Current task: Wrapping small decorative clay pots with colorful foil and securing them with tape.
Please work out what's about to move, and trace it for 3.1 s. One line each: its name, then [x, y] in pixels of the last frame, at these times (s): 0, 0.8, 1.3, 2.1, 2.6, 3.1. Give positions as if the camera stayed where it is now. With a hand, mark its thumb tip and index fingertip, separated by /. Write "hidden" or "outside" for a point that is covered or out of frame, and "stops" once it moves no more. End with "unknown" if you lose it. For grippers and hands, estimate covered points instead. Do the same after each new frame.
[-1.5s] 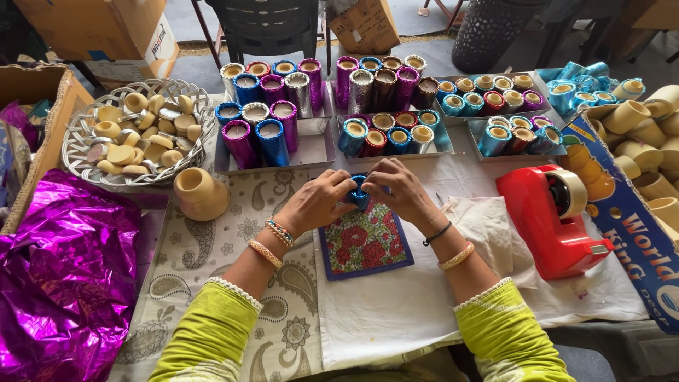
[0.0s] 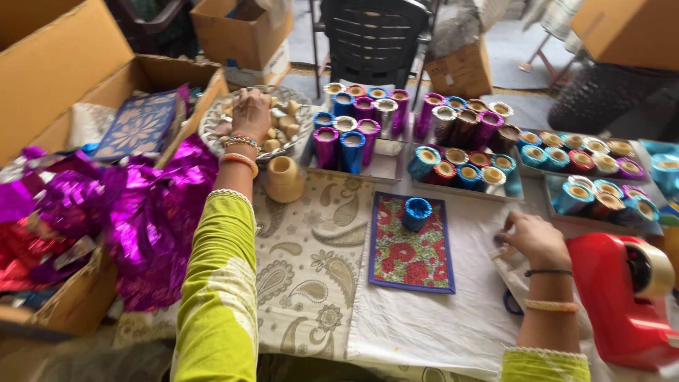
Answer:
cream wiping cloth: [513, 265] [515, 280] [517, 279] [432, 258] [430, 252] [498, 245]
left hand: [264, 106]/[266, 105] [277, 100]/[272, 105] [297, 81]/[290, 88] [421, 205]/[417, 215] [423, 202]/[421, 208] [415, 209]/[428, 203]
right hand: [498, 239]/[511, 228] [495, 241]/[513, 233] [497, 250]/[517, 232] [422, 221]/[428, 213] [416, 223]/[425, 215] [519, 198]/[532, 196]

